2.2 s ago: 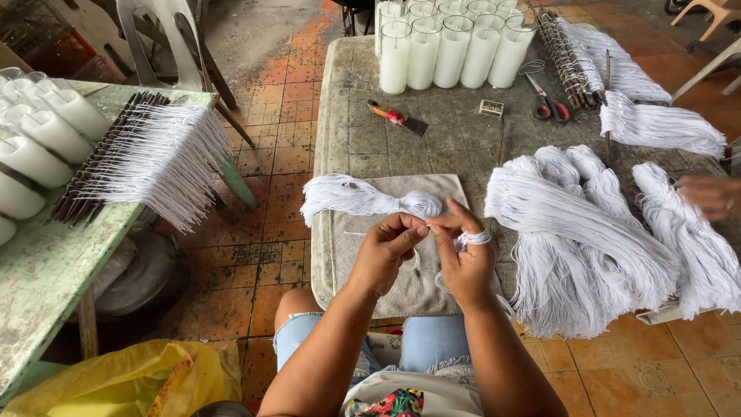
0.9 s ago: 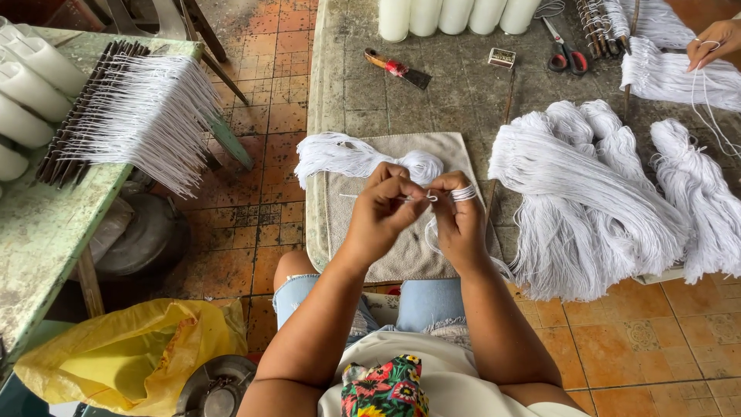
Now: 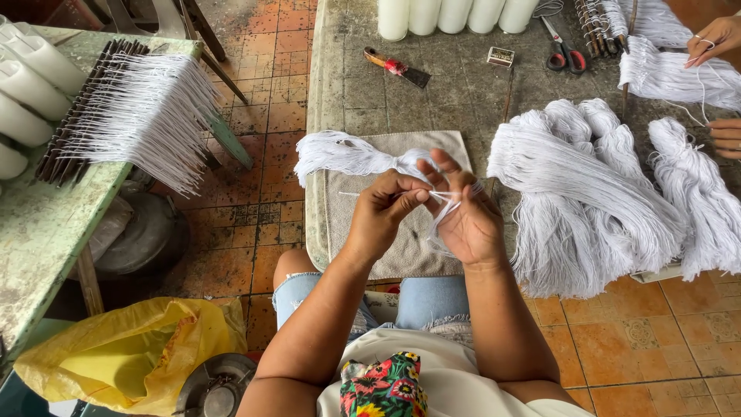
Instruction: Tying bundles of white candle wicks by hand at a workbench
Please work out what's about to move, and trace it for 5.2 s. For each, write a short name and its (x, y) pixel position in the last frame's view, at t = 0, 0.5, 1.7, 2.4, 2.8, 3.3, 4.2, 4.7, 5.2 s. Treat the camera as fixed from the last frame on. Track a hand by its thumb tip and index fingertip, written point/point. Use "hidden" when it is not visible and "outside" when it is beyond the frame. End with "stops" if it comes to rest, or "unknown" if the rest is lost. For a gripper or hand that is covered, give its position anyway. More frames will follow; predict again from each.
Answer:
looped bunch of white wick strands: (446, 208) (542, 194) (428, 173) (507, 215) (546, 206) (503, 243) (565, 235) (568, 232) (552, 235)
left hand: (429, 194)/(429, 190) (397, 193)/(403, 189) (93, 139)/(112, 95) (344, 156)/(346, 150) (350, 185)/(350, 169) (437, 200)/(440, 209) (392, 189)/(391, 189) (359, 182)/(357, 184) (355, 198)/(349, 196)
right hand: (466, 187)/(459, 202) (587, 147)/(586, 121) (395, 201)/(417, 148) (502, 179)/(502, 183) (524, 197)/(521, 200) (518, 183)/(514, 191) (593, 195)/(588, 194) (585, 202)/(579, 201) (555, 209)/(552, 208)

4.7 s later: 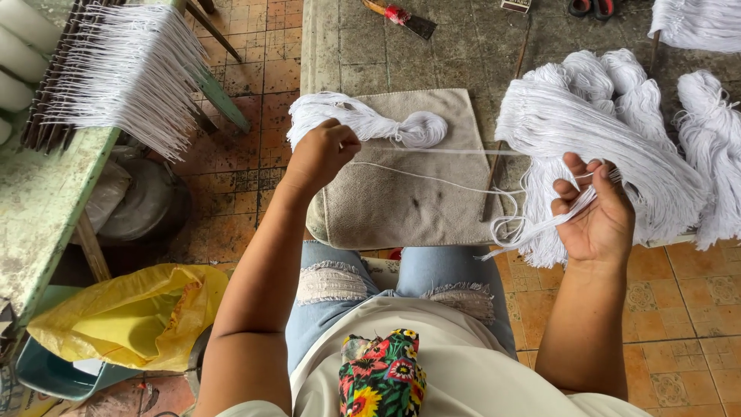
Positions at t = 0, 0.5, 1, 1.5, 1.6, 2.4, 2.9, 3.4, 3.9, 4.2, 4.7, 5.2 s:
looped bunch of white wick strands: (579, 202) (561, 205) (608, 204) (489, 191) (463, 190) (466, 184) (433, 204) (458, 178) (451, 192) (434, 206) (739, 128) (449, 127)
left hand: (356, 148)/(354, 150) (353, 165)/(346, 163) (338, 159)/(336, 154) (396, 158)/(404, 156) (440, 176)/(450, 170) (420, 188)/(417, 186) (416, 172)/(414, 170) (419, 176)/(416, 177) (434, 179)/(432, 174) (433, 181)/(430, 177) (380, 140)/(378, 141) (393, 139)/(395, 125)
right hand: (600, 168)/(594, 168) (566, 177)/(563, 175) (623, 174)/(623, 171) (447, 200)/(450, 196) (426, 194)/(428, 191) (433, 179)/(430, 177) (427, 178)/(430, 175) (426, 172)/(427, 172) (466, 164)/(457, 177) (401, 243)/(407, 232) (707, 94)/(739, 88) (428, 137)/(427, 130)

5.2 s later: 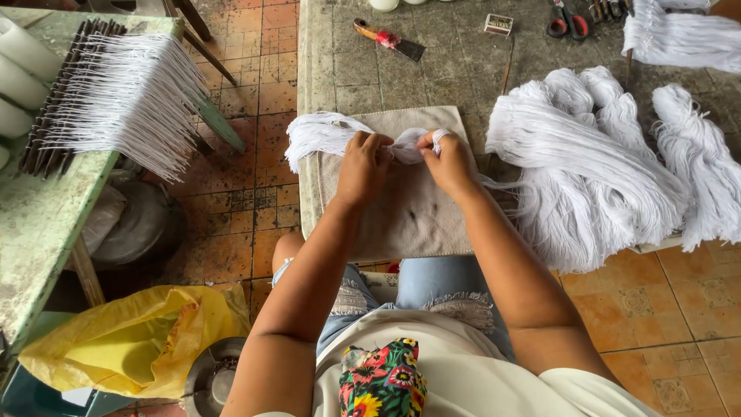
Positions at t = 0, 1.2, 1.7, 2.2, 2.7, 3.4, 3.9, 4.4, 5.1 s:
looped bunch of white wick strands: (440, 141) (436, 141) (439, 139) (441, 137) (550, 101) (467, 142) (569, 161) (581, 166) (557, 171)
left hand: (387, 154)/(388, 141) (391, 160)/(393, 141) (397, 160)/(400, 143) (399, 159)/(400, 143) (401, 156)/(400, 139) (450, 154)/(459, 124) (355, 178)/(343, 191) (366, 175)/(369, 171) (342, 196)/(334, 193)
right hand: (420, 152)/(419, 145) (417, 146)/(420, 143) (418, 143)/(423, 144) (417, 140)/(421, 142) (577, 54)/(563, 56) (438, 154)/(437, 152) (547, 160)/(551, 167) (553, 165)/(562, 174) (526, 165)/(531, 172)

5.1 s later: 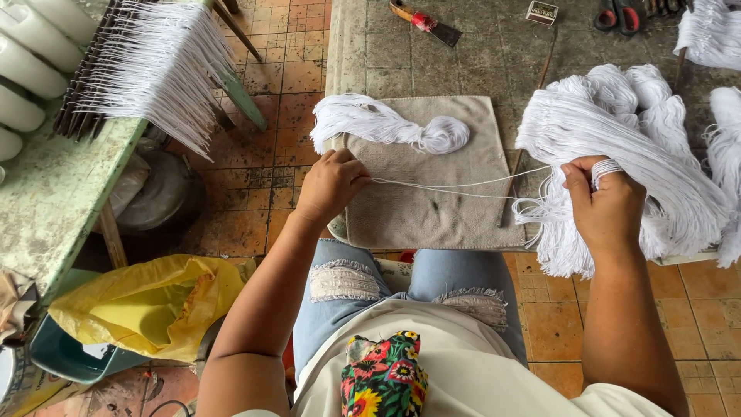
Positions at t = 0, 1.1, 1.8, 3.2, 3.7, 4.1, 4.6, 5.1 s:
looped bunch of white wick strands: (602, 173) (509, 187) (456, 220) (461, 207) (628, 122) (474, 132) (533, 156) (669, 105)
left hand: (371, 181)/(363, 177) (476, 177)/(476, 163) (469, 204)/(471, 193) (461, 183)/(461, 178) (424, 138)/(425, 134) (428, 144)/(431, 132) (426, 142)/(433, 115) (430, 131)/(439, 112)
right hand: (568, 164)/(573, 172) (472, 169)/(491, 132) (453, 188)/(445, 186) (432, 240)/(427, 217) (594, 112)/(585, 129) (451, 144)/(453, 133) (543, 110)/(549, 111) (629, 100)/(632, 108)

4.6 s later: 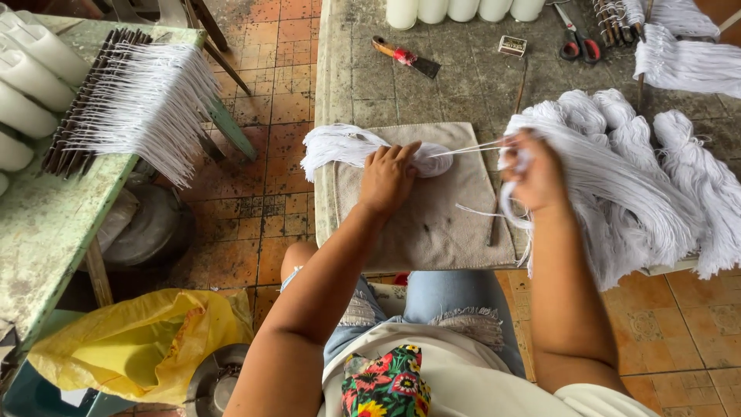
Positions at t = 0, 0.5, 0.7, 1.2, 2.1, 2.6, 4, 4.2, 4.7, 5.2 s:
looped bunch of white wick strands: (514, 180) (631, 130) (491, 171) (580, 180) (599, 184) (604, 175) (473, 91) (553, 90) (528, 46) outside
left hand: (413, 170)/(417, 144) (416, 160)/(422, 142) (474, 179)/(482, 145) (367, 183)/(363, 193) (361, 198)/(358, 197) (345, 178)/(343, 175) (365, 198)/(367, 195) (302, 186)/(297, 189) (353, 82)/(354, 106) outside/(649, 6)
right hand: (519, 137)/(525, 138) (595, 127)/(598, 134) (468, 183)/(466, 180) (560, 190)/(558, 194) (571, 184)/(573, 187) (648, 130)/(650, 109) (429, 70)/(423, 52) (499, 60)/(509, 41) (477, 34)/(471, 17) outside

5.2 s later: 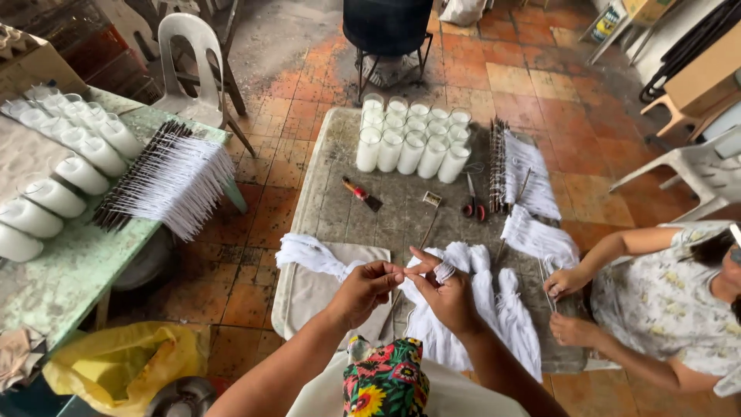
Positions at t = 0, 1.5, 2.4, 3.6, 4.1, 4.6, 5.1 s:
looped bunch of white wick strands: (443, 272) (609, 306) (609, 332) (622, 382) (648, 389) (654, 393) (654, 396)
left hand: (407, 279)/(404, 277) (569, 311)/(560, 308) (577, 318)/(575, 316) (594, 394)/(596, 379) (637, 398)/(637, 381) (643, 400)/(647, 388) (643, 403)/(643, 389)
right hand: (410, 275)/(410, 251) (582, 315)/(578, 310) (645, 371)/(623, 352) (679, 405)/(638, 405) (685, 405)/(644, 409) (689, 410)/(650, 416) (690, 411)/outside

